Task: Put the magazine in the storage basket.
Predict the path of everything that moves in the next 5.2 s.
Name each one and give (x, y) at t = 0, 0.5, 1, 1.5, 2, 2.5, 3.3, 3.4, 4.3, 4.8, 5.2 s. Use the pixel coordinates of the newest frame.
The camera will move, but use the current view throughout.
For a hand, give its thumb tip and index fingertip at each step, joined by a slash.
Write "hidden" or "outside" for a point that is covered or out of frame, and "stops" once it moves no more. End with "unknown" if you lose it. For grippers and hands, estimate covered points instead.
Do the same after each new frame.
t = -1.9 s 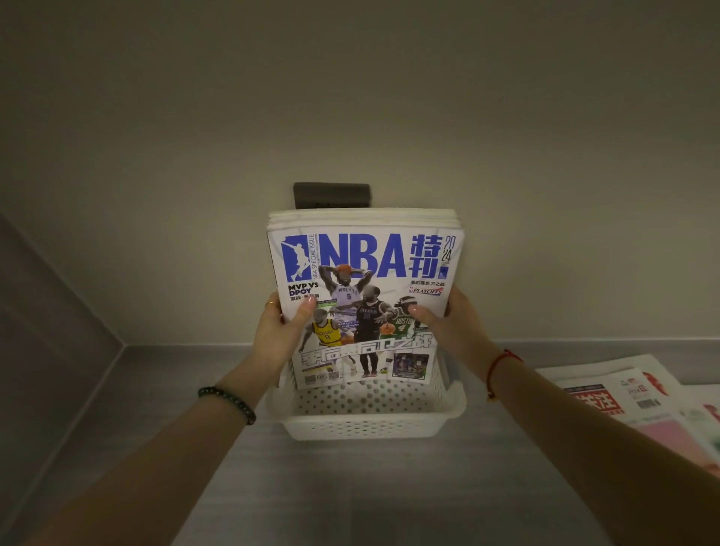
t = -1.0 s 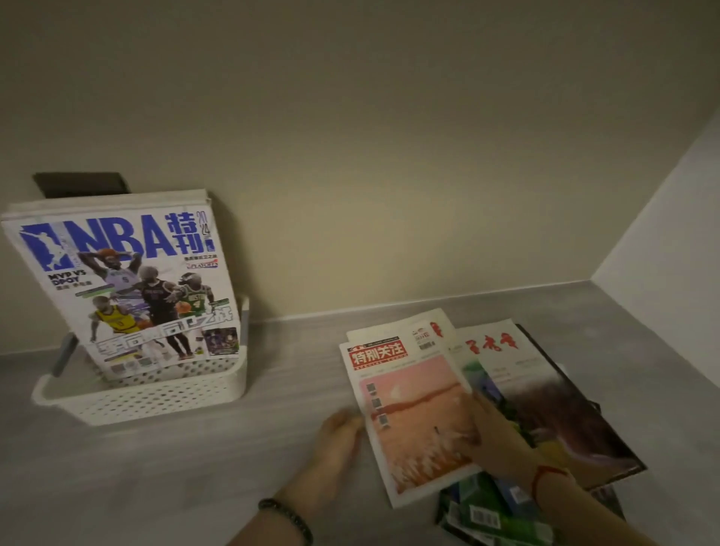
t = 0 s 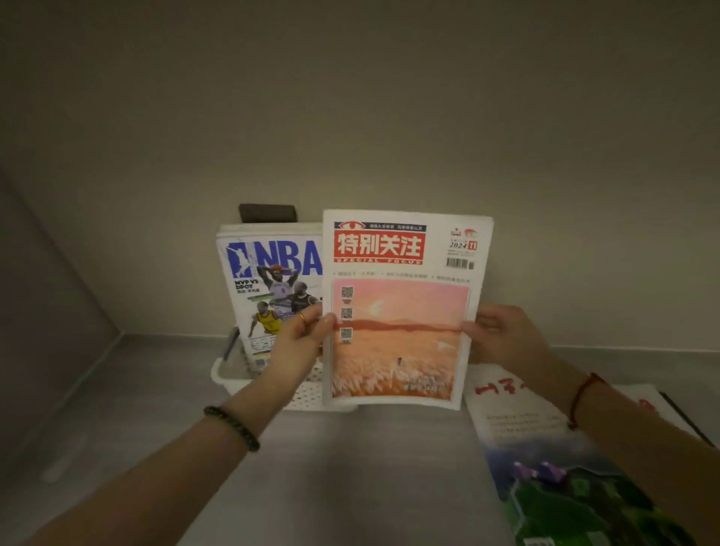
pink sunset cover magazine: (402, 310) (282, 288) (282, 307) (289, 325) (289, 325) (289, 325) (289, 325) (289, 325) hidden hidden hidden
white magazine with green landscape: (551, 467) (551, 467) (551, 467) (551, 467) (566, 455) (559, 404) (289, 280) (284, 289) (294, 309) stops
white magazine with autumn landscape: (652, 408) (652, 408) (652, 408) (652, 408) (652, 408) (652, 408) (652, 408) (652, 408) (652, 408) (652, 408) (594, 475)
left hand: (330, 315)/(343, 311) (230, 294)/(233, 289) (243, 319)/(230, 322) (393, 378)/(388, 372) (493, 431)/(499, 441) (500, 400)/(511, 381) (229, 300)/(237, 300) (232, 308)/(236, 309) (280, 337)/(271, 338) (505, 437)/(490, 429) (627, 483)/(640, 506)
right hand: (461, 322)/(452, 319) (336, 297)/(334, 302) (340, 320)/(343, 314) (500, 390)/(505, 375) (622, 489)/(620, 456) (599, 422)/(604, 431) (354, 288)/(348, 288) (348, 287)/(339, 287) (406, 368)/(408, 346) (669, 520)/(657, 483) outside

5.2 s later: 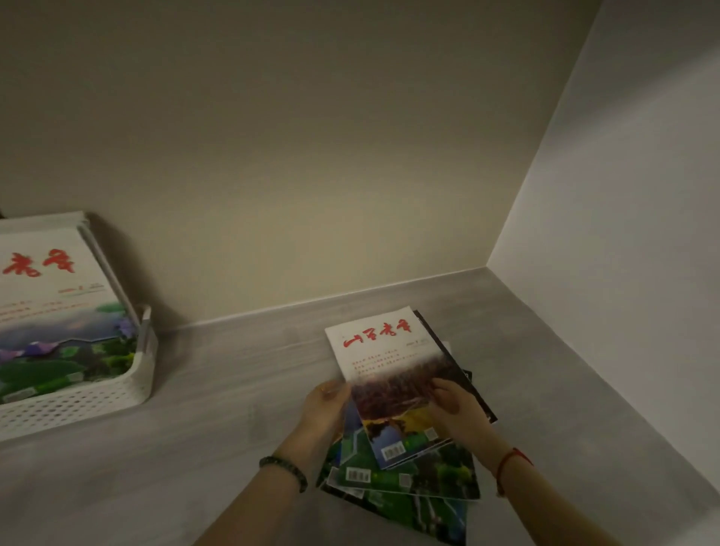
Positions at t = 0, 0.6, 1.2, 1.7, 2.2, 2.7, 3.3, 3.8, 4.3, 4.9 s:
white magazine with autumn landscape: (391, 385) (397, 381) (297, 322) (85, 266) (96, 312) (91, 320) (48, 320) stops
blue NBA magazine with single player: (464, 383) (464, 383) (464, 383) (464, 383) (464, 383) (464, 383) (464, 383) (407, 376) (409, 374) (336, 337)
left hand: (353, 385)/(361, 398) (374, 387)/(361, 357) (225, 358)/(221, 317) outside outside outside (241, 365)/(241, 364) (357, 376)/(368, 384) (371, 377)/(373, 373) (276, 372)/(283, 340)
right hand: (428, 407)/(430, 383) (416, 419)/(418, 385) (335, 336)/(342, 314) (127, 283)/(125, 278) (117, 308)/(108, 305) (138, 330)/(142, 314) (351, 378)/(354, 360) (410, 411)/(411, 375) (401, 416)/(404, 377) (388, 348)/(390, 336)

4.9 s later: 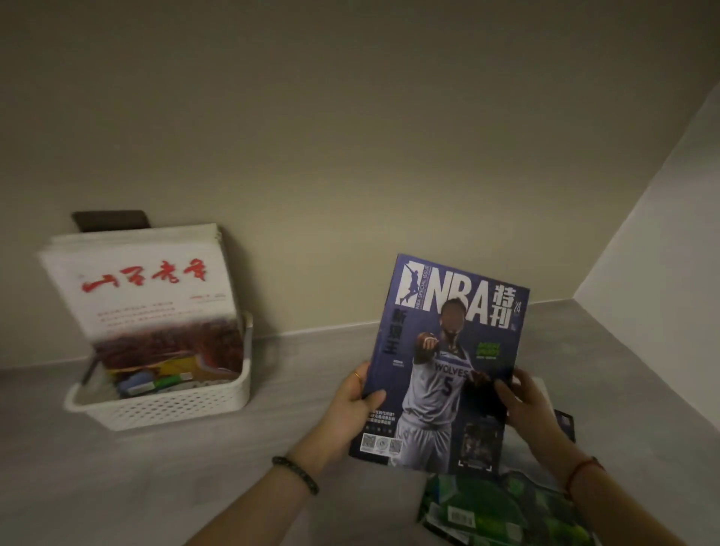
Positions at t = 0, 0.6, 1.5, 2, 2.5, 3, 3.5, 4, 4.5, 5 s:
blue NBA magazine with single player: (442, 366) (189, 264) (194, 324) (163, 318) (163, 318) (163, 318) (163, 318) (163, 318) hidden hidden
white magazine with green landscape: (512, 490) (512, 490) (512, 490) (512, 490) (511, 455) (520, 452) (389, 349) (148, 267) (169, 322) (167, 319)
left hand: (384, 397)/(393, 365) (59, 302)/(62, 296) (105, 350)/(85, 349) (299, 388)/(297, 377) (451, 423)/(456, 429) (473, 431)/(476, 405) (316, 358)/(330, 355) (53, 291)/(63, 284) (97, 348)/(86, 346) (196, 354)/(196, 349)
right hand: (495, 383)/(494, 369) (226, 285)/(222, 281) (236, 325)/(229, 318) (388, 390)/(385, 370) (528, 484)/(524, 447) (525, 493)/(526, 449) (447, 355)/(441, 365) (225, 279)/(227, 271) (227, 319)/(230, 328) (312, 361)/(309, 350)

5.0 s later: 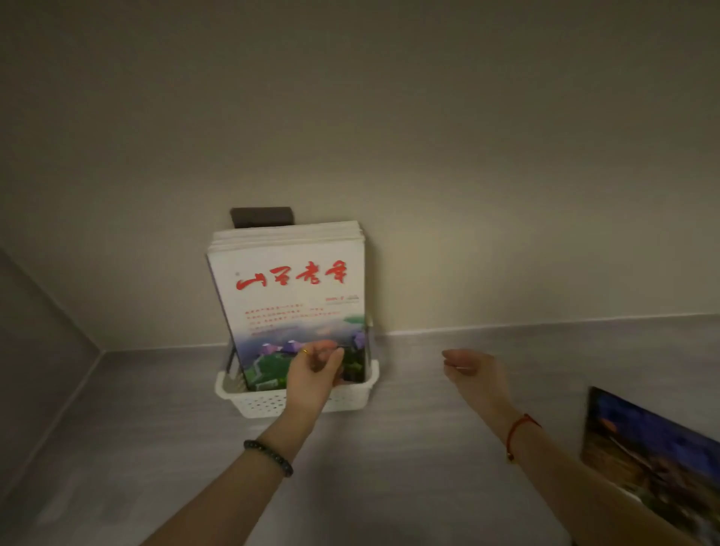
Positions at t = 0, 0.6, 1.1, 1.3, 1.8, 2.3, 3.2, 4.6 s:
dark NBA magazine with green court: (658, 467) outside outside outside (508, 343) (279, 281) (279, 311) (344, 368)
white perforated storage basket: (298, 394) (298, 394) (298, 394) (298, 394) (298, 394) (298, 394) (298, 394) (330, 437)
left hand: (338, 353)/(335, 348) (600, 472)/(602, 476) (637, 498)/(624, 469) (635, 495)/(644, 474) (395, 356)/(401, 345) (232, 313)/(223, 312) (261, 286)/(252, 277) (336, 433)/(304, 408)
right hand: (447, 368)/(442, 356) outside outside outside (535, 351)/(529, 335) (356, 287)/(356, 280) (320, 297)/(333, 271) (372, 355)/(392, 318)

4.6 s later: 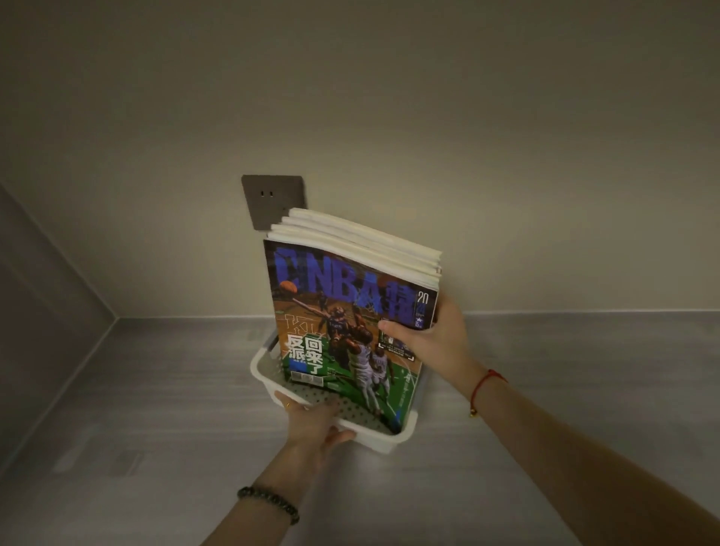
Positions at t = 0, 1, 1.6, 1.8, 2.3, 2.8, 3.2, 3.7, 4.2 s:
dark NBA magazine with green court: (347, 332) outside outside outside outside outside outside outside outside
white perforated storage basket: (332, 409) outside outside outside outside outside outside outside outside
left hand: (338, 404)/(307, 379) outside outside outside outside outside outside outside outside
right hand: (376, 327)/(399, 291) outside outside outside outside outside outside outside outside

